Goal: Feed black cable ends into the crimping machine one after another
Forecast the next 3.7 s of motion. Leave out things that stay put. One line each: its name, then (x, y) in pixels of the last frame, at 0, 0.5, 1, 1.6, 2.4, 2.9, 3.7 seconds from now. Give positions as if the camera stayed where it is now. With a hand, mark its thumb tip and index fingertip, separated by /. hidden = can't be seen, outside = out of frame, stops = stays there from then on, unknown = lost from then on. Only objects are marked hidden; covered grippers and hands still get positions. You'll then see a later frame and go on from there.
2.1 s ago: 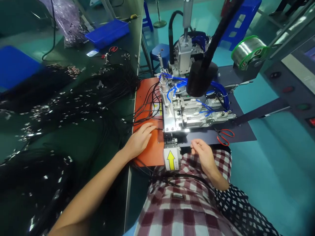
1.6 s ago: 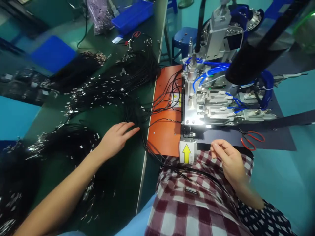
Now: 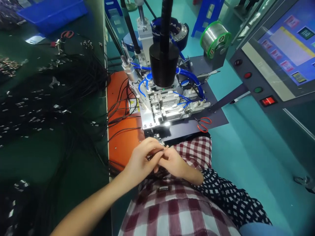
black cable: (157, 153) (156, 147) stops
left hand: (161, 152)/(165, 149) (159, 148)/(158, 146) (158, 148)/(157, 144) (157, 147)/(155, 143) (160, 147)/(158, 147) (159, 145)/(158, 149) (160, 148)/(158, 150)
right hand: (153, 159)/(153, 166) (160, 147)/(161, 148) (164, 145)/(164, 144) (162, 155)/(168, 160) (163, 141)/(162, 146) (161, 142)/(162, 141) (157, 148)/(159, 146)

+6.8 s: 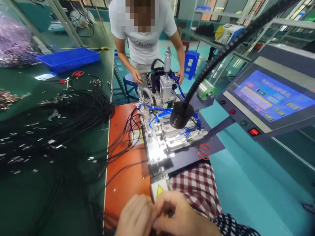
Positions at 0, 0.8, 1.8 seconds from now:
black cable: (154, 211) (166, 208) (158, 205)
right hand: (150, 228)/(156, 218) (171, 206)/(171, 196) (162, 201)/(162, 199)

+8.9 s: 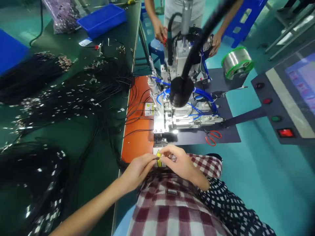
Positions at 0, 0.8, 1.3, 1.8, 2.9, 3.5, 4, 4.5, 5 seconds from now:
black cable: hidden hidden hidden (151, 169) (144, 159) (161, 158) (163, 150) (162, 149) (162, 151)
left hand: (155, 162)/(161, 160) (135, 192)/(140, 190) (136, 191)/(139, 191) (140, 178)/(145, 172) (130, 160)/(135, 155) (162, 162)/(166, 157) (163, 151)/(163, 153) (162, 151)/(163, 152) (161, 152)/(164, 155)

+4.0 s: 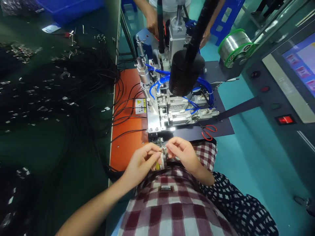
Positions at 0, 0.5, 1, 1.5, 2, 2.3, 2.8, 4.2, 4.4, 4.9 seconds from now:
right hand: (167, 145)/(168, 148) (164, 149)/(163, 146) (167, 151)/(164, 153) (164, 151)/(165, 153) (168, 148)/(169, 155) (164, 151)/(167, 150) (162, 153)/(165, 155) (165, 150)/(167, 154) (166, 153)/(168, 157) (167, 151)/(169, 154)

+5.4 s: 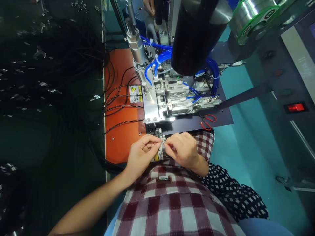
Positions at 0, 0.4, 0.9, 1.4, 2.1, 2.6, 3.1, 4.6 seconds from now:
right hand: (165, 143)/(167, 147) (165, 144)/(168, 147) (166, 144)/(168, 146) (164, 144)/(165, 146) (162, 144)/(163, 144) (160, 142)/(162, 143) (160, 142)/(162, 142) (162, 146)/(165, 151)

